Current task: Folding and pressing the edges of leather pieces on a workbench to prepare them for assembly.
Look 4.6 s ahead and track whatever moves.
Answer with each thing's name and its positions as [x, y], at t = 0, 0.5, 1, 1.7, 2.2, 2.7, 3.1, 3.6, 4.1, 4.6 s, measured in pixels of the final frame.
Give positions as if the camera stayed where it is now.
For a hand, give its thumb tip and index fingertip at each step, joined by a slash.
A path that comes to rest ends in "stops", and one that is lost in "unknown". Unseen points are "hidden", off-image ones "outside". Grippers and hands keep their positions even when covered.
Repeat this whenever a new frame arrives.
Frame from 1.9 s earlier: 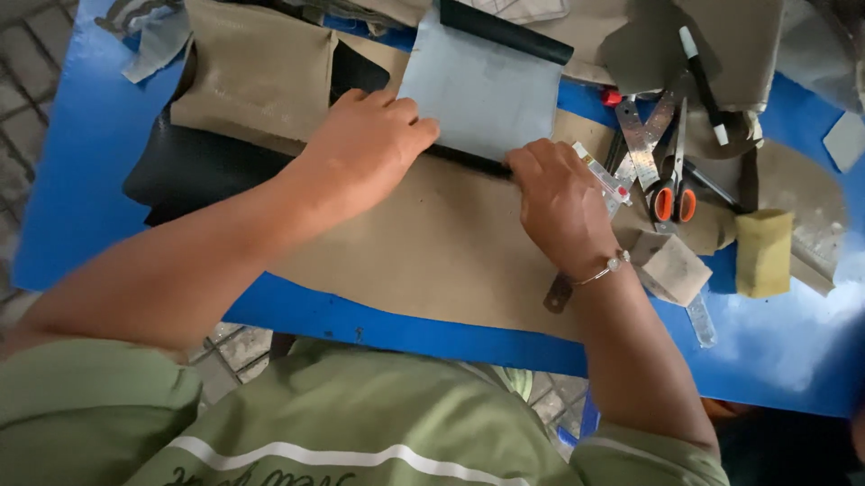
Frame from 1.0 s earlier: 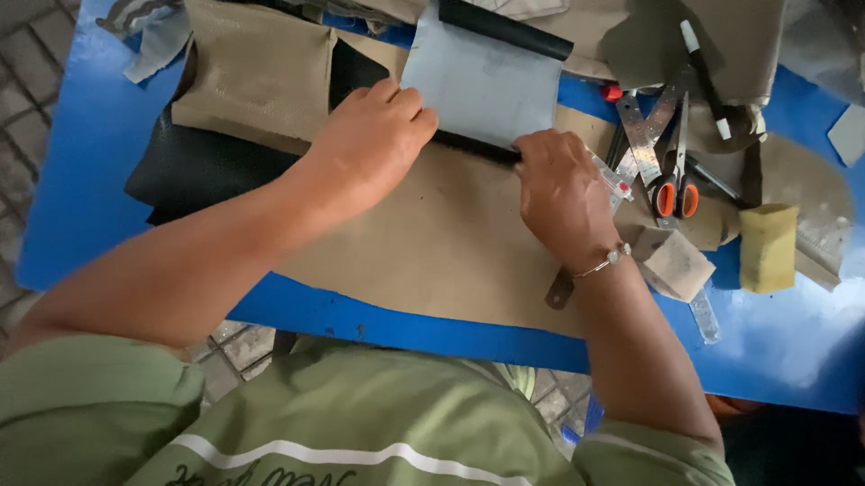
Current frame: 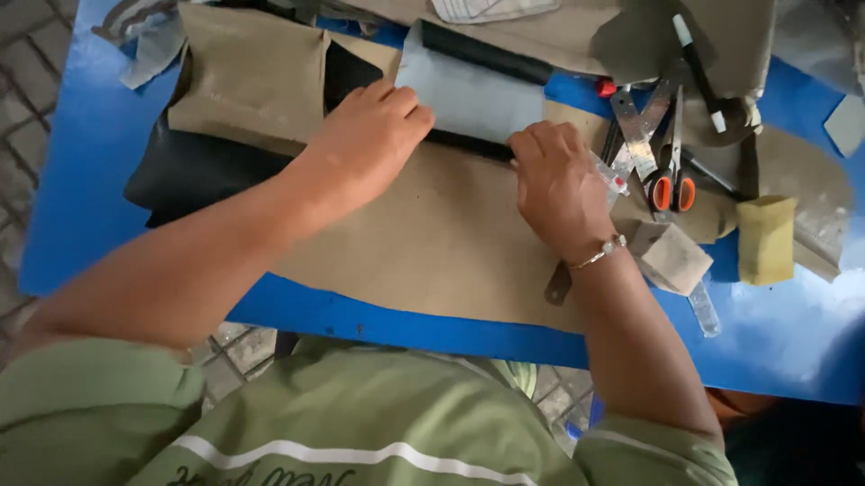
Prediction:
black leather sheet with grey backing: [476, 92] [474, 104] [475, 103] [475, 105] [475, 111] [477, 111] [475, 111] [472, 119] [476, 118] [469, 124]
left hand: [384, 138]/[414, 129] [413, 143]/[403, 147] [413, 127]/[398, 143] [404, 126]/[396, 136] [412, 143]/[404, 140] [426, 143]/[424, 141] [424, 141]/[416, 135] [424, 145]/[423, 147] [420, 135]/[416, 143] [413, 146]/[406, 150]
right hand: [528, 163]/[517, 150] [520, 171]/[522, 169] [517, 174]/[522, 162] [522, 166]/[523, 158] [521, 174]/[524, 164] [516, 172]/[521, 165] [516, 167]/[521, 159] [518, 178]/[519, 160] [521, 166]/[520, 159] [511, 167]/[504, 152]

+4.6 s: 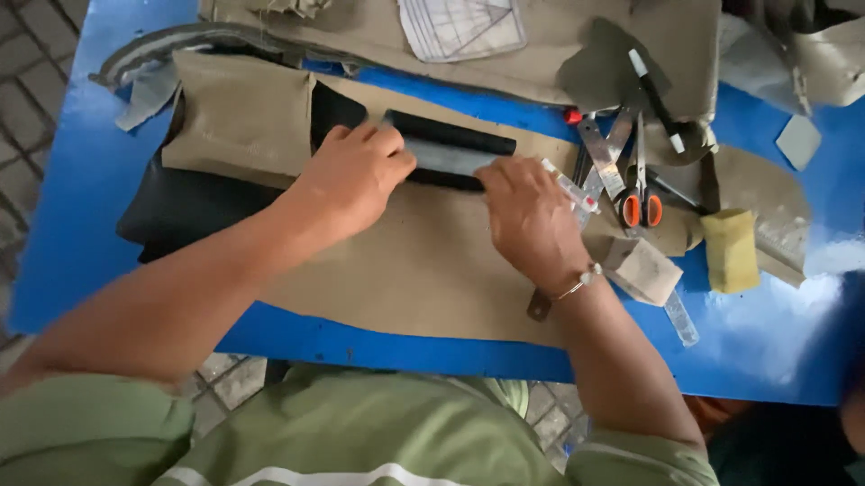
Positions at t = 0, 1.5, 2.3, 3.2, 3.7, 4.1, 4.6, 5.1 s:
left hand: [396, 174]/[389, 178] [404, 186]/[398, 181] [414, 180]/[400, 169] [414, 187]/[404, 166] [412, 188]/[409, 164] [414, 188]/[407, 169] [412, 174]/[403, 166] [417, 185]/[406, 170]
right hand: [488, 191]/[481, 177] [482, 204]/[484, 187] [484, 196]/[486, 186] [479, 193]/[481, 185] [470, 202]/[480, 193] [473, 199]/[481, 169] [478, 193]/[482, 187] [481, 195]/[480, 183]

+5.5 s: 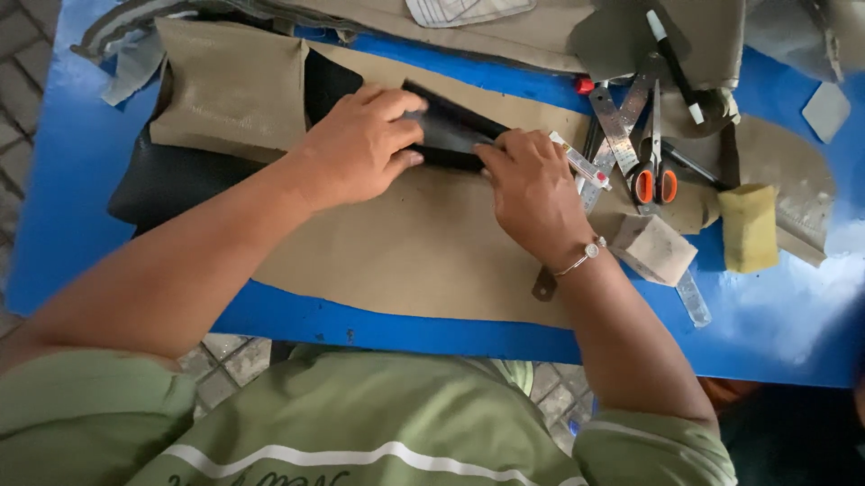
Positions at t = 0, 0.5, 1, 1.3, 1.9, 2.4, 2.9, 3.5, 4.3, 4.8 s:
left hand: [417, 158]/[412, 141] [419, 154]/[411, 138] [417, 158]/[422, 144] [416, 156]/[417, 139] [422, 149]/[424, 145] [427, 169]/[413, 155] [425, 172]/[418, 152] [427, 168]/[428, 139] [426, 174]/[423, 140] [433, 183]/[421, 145]
right hand: [492, 166]/[477, 150] [492, 169]/[482, 148] [490, 169]/[485, 157] [496, 165]/[487, 155] [501, 164]/[481, 140] [486, 174]/[486, 159] [484, 172]/[491, 172] [487, 174]/[488, 160] [480, 179]/[487, 161] [477, 197]/[489, 168]

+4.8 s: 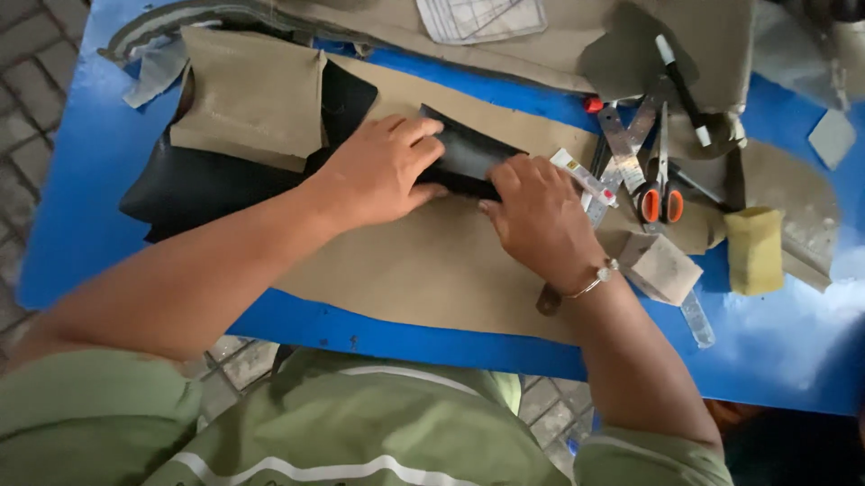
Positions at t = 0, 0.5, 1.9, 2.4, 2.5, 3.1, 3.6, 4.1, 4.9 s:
black leather sheet with grey backing: [466, 155] [468, 154] [468, 125] [461, 137] [459, 136] [460, 148] [457, 152] [453, 166] [454, 171]
left hand: [441, 195]/[430, 156] [449, 189]/[441, 139] [432, 177]/[449, 163] [430, 200]/[447, 180] [428, 201]/[440, 190] [426, 217]/[430, 204] [411, 233]/[413, 212] [406, 251]/[403, 228] [404, 272]/[406, 249]
right hand: [484, 210]/[497, 181] [487, 200]/[493, 190] [496, 169]/[511, 131] [480, 200]/[482, 183] [480, 205]/[484, 187] [487, 226]/[486, 211] [476, 253]/[482, 226] [469, 264]/[473, 243] [467, 279]/[461, 262]

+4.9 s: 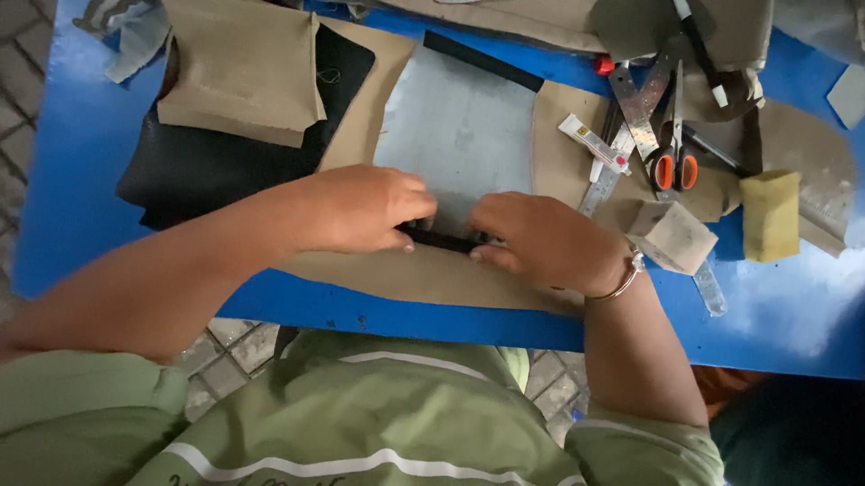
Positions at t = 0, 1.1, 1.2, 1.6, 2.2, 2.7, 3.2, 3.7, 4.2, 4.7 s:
black leather sheet with grey backing: [459, 138] [454, 140] [455, 143] [454, 141] [453, 127] [490, 34] [489, 74] [478, 91] [485, 82] [465, 68]
left hand: [411, 247]/[411, 223] [419, 247]/[406, 235] [415, 252]/[410, 239] [413, 237]/[408, 236] [415, 232]/[405, 211] [414, 154]/[421, 122] [431, 142]/[436, 121] [415, 157]/[425, 151] [431, 129]/[445, 114] outside
right hand: [476, 252]/[469, 235] [467, 258]/[471, 255] [473, 257]/[468, 248] [467, 253]/[462, 243] [468, 238]/[479, 226] [536, 80]/[527, 34] [490, 159]/[489, 134] [496, 175]/[480, 156] [492, 141]/[507, 142] [504, 21]/outside

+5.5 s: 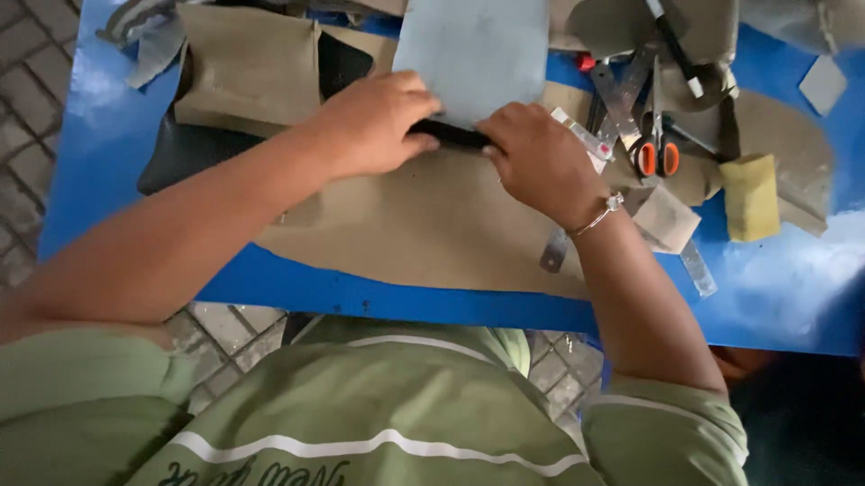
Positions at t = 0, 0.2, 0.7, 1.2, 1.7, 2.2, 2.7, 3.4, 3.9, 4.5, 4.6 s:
black leather sheet with grey backing: [473, 61] [468, 79] [469, 76] [469, 80] stops
left hand: [435, 144]/[440, 110] [422, 149]/[427, 147] [423, 146]/[436, 141] [390, 146]/[397, 159] [407, 149]/[408, 159] [397, 146]/[410, 153] [402, 134]/[403, 149] [394, 131]/[405, 145] [402, 132]/[417, 132] [396, 128]/[401, 143] [374, 131]/[392, 145]
right hand: [486, 151]/[478, 127] [484, 157]/[479, 142] [501, 165]/[484, 151] [496, 167]/[478, 158] [492, 162]/[499, 166] [508, 156]/[504, 171] [503, 156]/[482, 147] [514, 153]/[494, 161] [502, 151]/[486, 151] [506, 157]/[488, 147] [517, 157]/[489, 143]

